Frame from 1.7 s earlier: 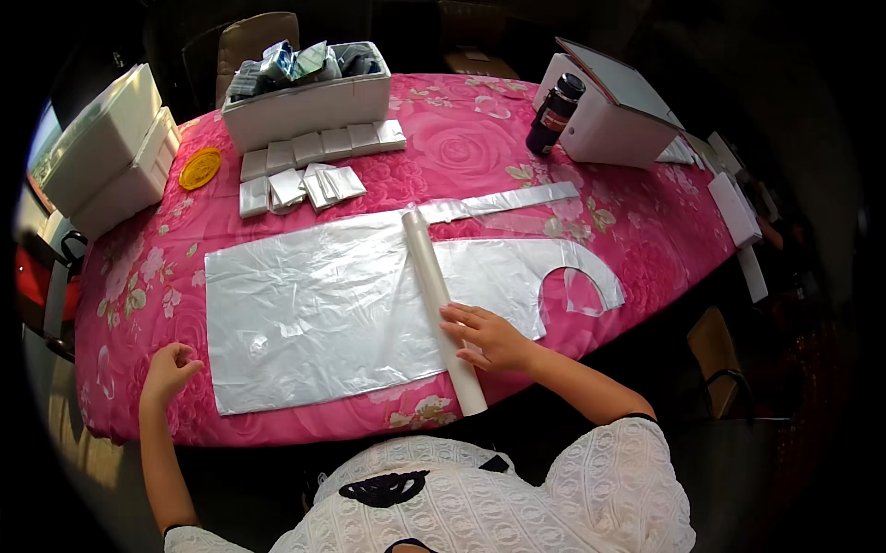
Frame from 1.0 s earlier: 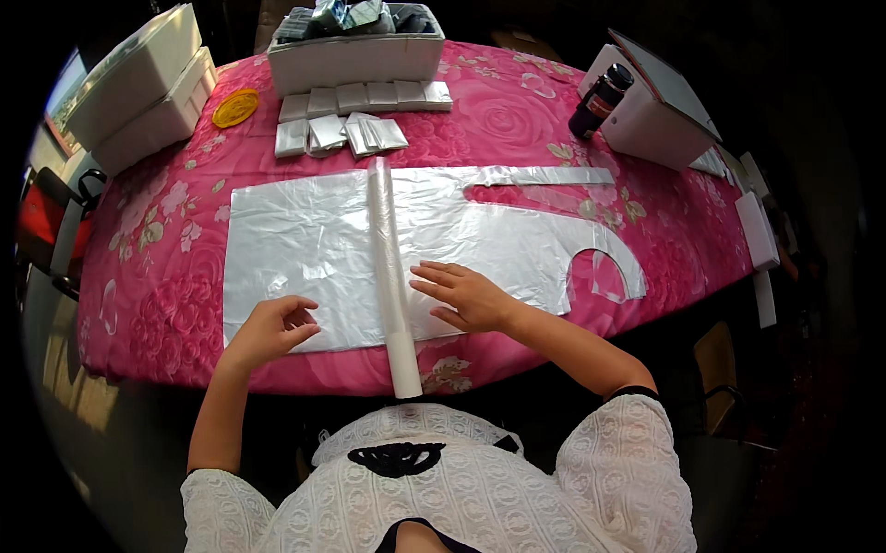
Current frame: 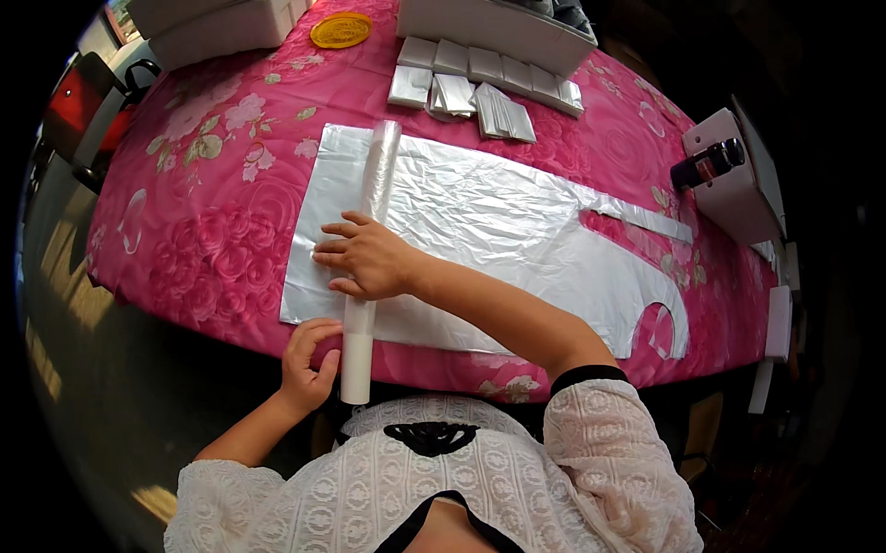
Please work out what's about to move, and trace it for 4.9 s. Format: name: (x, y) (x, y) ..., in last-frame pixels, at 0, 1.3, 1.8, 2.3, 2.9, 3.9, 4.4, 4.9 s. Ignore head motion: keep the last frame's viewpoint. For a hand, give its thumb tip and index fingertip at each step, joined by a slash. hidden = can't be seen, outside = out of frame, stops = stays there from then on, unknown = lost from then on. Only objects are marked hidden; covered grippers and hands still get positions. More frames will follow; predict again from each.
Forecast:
white plastic pipe: (364, 263) (472, 238) (514, 286) (516, 279) (421, 341) (394, 384) (493, 282) (493, 285)
thin translucent plastic apron: (370, 228) (506, 202) (551, 263) (555, 252) (465, 298) (557, 274) (504, 255) (499, 255)
left hand: (335, 354)/(337, 329) (432, 384)/(463, 343) (481, 408)/(493, 368) (481, 400)/(495, 366) (397, 388)/(393, 388) (337, 426)/(341, 404) (459, 351)/(482, 315) (474, 395)/(485, 332)
right hand: (337, 289)/(318, 255) (489, 192)/(475, 165) (556, 268)/(525, 217) (550, 269)/(524, 219) (550, 225)/(550, 218) (628, 233)/(624, 238) (535, 197)/(532, 199) (497, 305)/(497, 272)

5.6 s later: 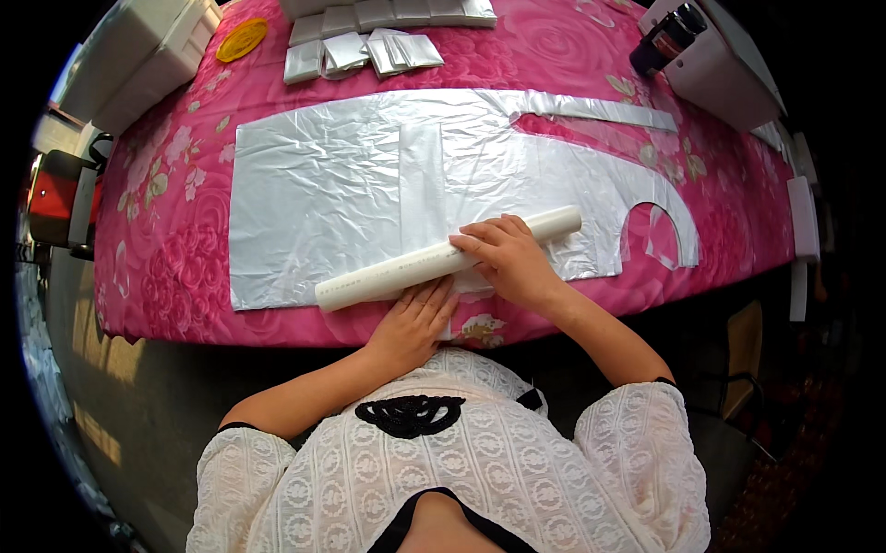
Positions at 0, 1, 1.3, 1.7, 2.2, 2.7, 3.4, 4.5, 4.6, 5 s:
white plastic pipe: (450, 257) (424, 129) stops
thin translucent plastic apron: (426, 221) (429, 243) (429, 245) (433, 244) (428, 218) (426, 215) (426, 244) (419, 219) (423, 216) (433, 216)
left hand: (438, 338)/(452, 293) (413, 342)/(426, 325) (406, 300)/(424, 268) (405, 254)/(405, 225) (445, 283)/(425, 223) (424, 257)/(424, 240) (423, 303)/(425, 276) (401, 235)/(379, 191) (425, 243)/(422, 194) (461, 263)/(420, 187)
right hand: (482, 266)/(456, 240) (457, 286)/(418, 264) (451, 276)/(429, 256) (447, 235)/(441, 232) (437, 229)/(452, 216) (443, 230)/(428, 199) (456, 262)/(435, 254) (436, 216)/(450, 233) (436, 215)/(450, 232) (437, 227)/(455, 236)

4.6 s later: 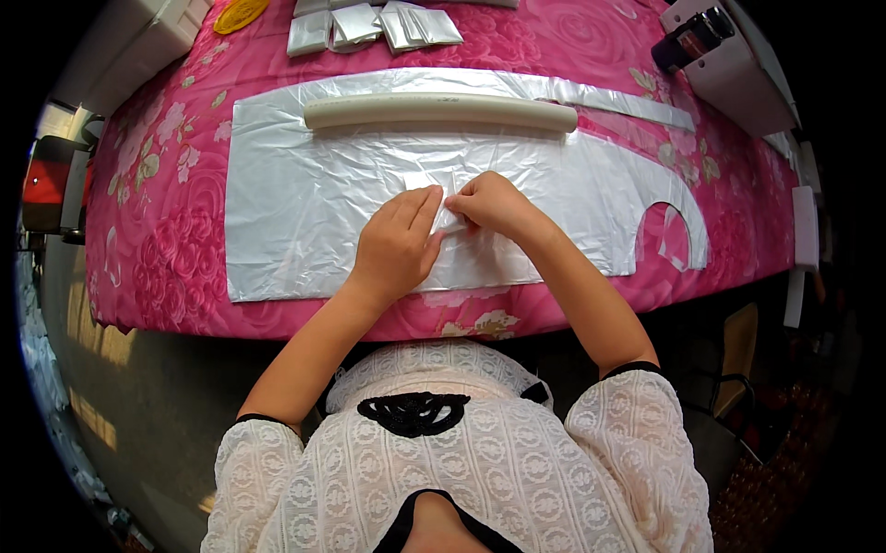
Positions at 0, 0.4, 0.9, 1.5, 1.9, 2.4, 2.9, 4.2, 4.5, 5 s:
thin translucent plastic apron: (435, 203) (444, 203) (419, 199) (345, 316) (354, 19) stops
stack of folded plastic aprons: (419, 26) (419, 26) (419, 26) (419, 26) (425, 33) (420, 39) (446, 10) (426, 180) (424, 182) (426, 189)
left hand: (437, 233)/(437, 182) (472, 253)/(432, 173) (383, 295)/(390, 290) (336, 325)/(333, 312) (389, 31)/(368, 10) (423, 37)/(382, 17) (444, 20)/outside (435, 199)/(411, 157) (438, 196)/(418, 155) (435, 197)/(423, 164)
right hand: (448, 202)/(461, 220) (449, 215)/(468, 225) (395, 237)/(389, 189) (360, 311)/(347, 295) (448, 38)/(458, 38) (440, 51)/(460, 43) (450, 18)/(461, 0) (436, 204)/(443, 141) (436, 198)/(442, 155) (437, 199)/(447, 176)

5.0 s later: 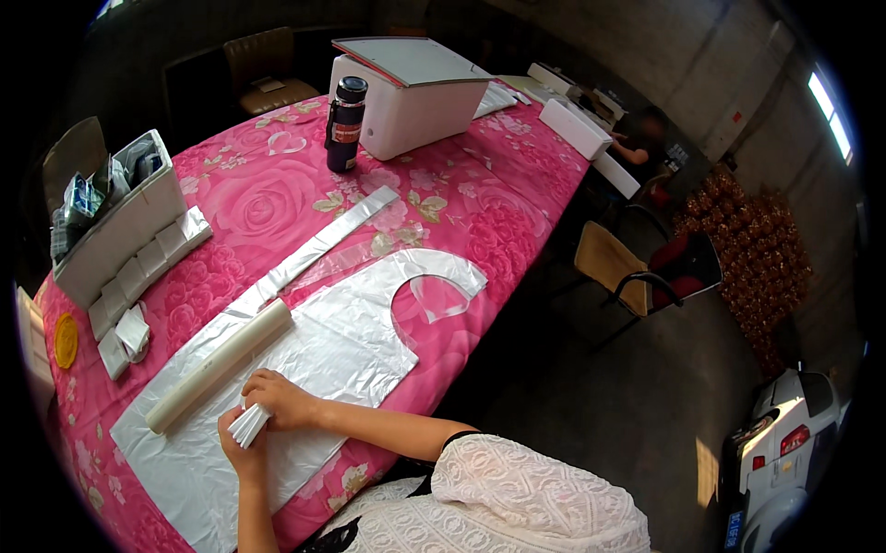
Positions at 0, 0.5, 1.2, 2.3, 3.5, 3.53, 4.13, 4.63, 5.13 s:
white plastic pipe: (219, 366) (219, 366) (219, 366) (219, 366) (219, 366) (219, 366) (219, 366) (248, 356) (265, 411)
stack of folded plastic aprons: (249, 424) (245, 441) (247, 448) (211, 437) (150, 306) (150, 306) (145, 313) stops
left hand: (261, 423)/(235, 408) (255, 434)/(245, 431) (248, 450)/(241, 449) (232, 444)/(220, 437) (143, 357)/(136, 332) (143, 357)/(136, 331) (169, 409)/(151, 381) (288, 445)/(261, 415) (314, 441)/(256, 412)
right hand: (261, 425)/(252, 407) (262, 442)/(257, 433) (272, 455)/(254, 431) (241, 447)/(221, 420) (164, 332)/(165, 275) (166, 334)/(164, 277) (239, 362)/(213, 322) (328, 350)/(303, 326) (332, 389)/(314, 357)

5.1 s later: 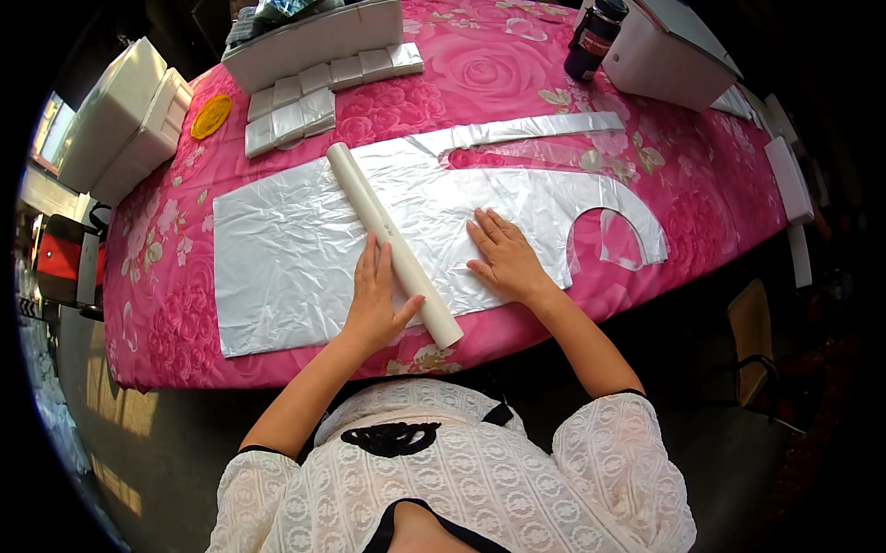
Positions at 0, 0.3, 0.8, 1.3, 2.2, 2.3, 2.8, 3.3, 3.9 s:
white plastic pipe: (392, 246) (392, 246) (424, 266) (423, 258) (457, 250) (457, 249) (457, 254) (456, 256) (463, 256)
thin translucent plastic apron: (422, 238) (422, 238) (450, 231) (454, 235) (396, 230) (397, 234) (390, 239) (390, 239) (423, 225)
left hand: (420, 299)/(383, 241) (416, 285)/(374, 228) (449, 316)/(429, 250) (430, 276)/(433, 263) (282, 276)/(287, 270) (278, 275)/(281, 270) (310, 268)/(314, 241) (437, 260)/(426, 215) (445, 263)/(429, 214)
right hand: (470, 263)/(472, 225) (560, 219)/(571, 191) (630, 208)/(634, 202) (423, 322)/(422, 296) (462, 337)/(481, 327) (464, 333)/(483, 325) (459, 338)/(479, 330) (456, 341)/(481, 334) (437, 178)/(444, 186)

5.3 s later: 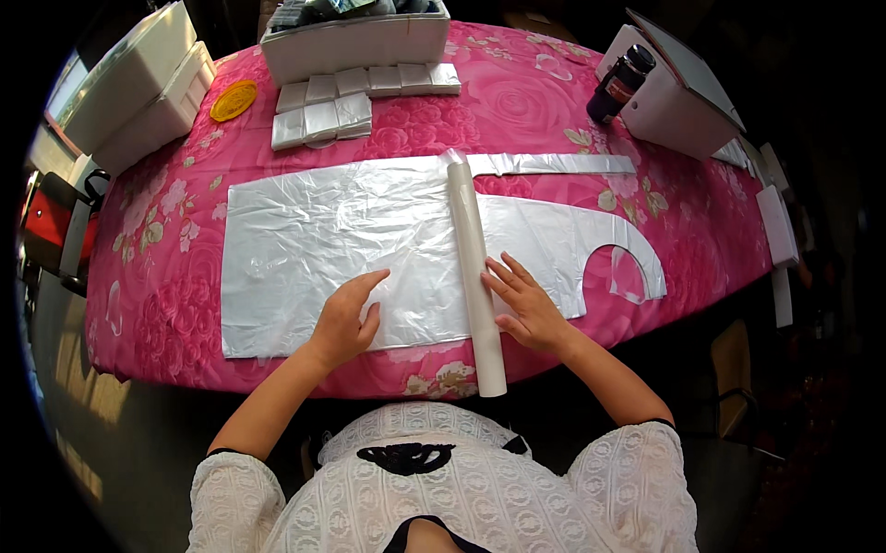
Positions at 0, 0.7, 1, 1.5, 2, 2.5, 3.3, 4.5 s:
white plastic pipe: (475, 274) (332, 289) (289, 291) (268, 294) (310, 278) (383, 228) (404, 249) (370, 351)
thin translucent plastic apron: (457, 256) (320, 262) (286, 259) (266, 259) (308, 247) (390, 194) (417, 206) (397, 304)
left hand: (374, 310)/(385, 274) (291, 359)/(299, 345) (272, 375)/(268, 357) (294, 391)/(251, 360) (309, 393)/(315, 360) (382, 379)/(390, 345) (340, 308)/(403, 318) (352, 415)/(354, 410)
right hand: (486, 328)/(480, 279) (352, 355)/(323, 317) (276, 357)/(251, 333) (248, 334)/(226, 299) (274, 271)/(307, 210) (355, 217)/(363, 194) (385, 263)/(375, 238) (434, 224)/(437, 231)

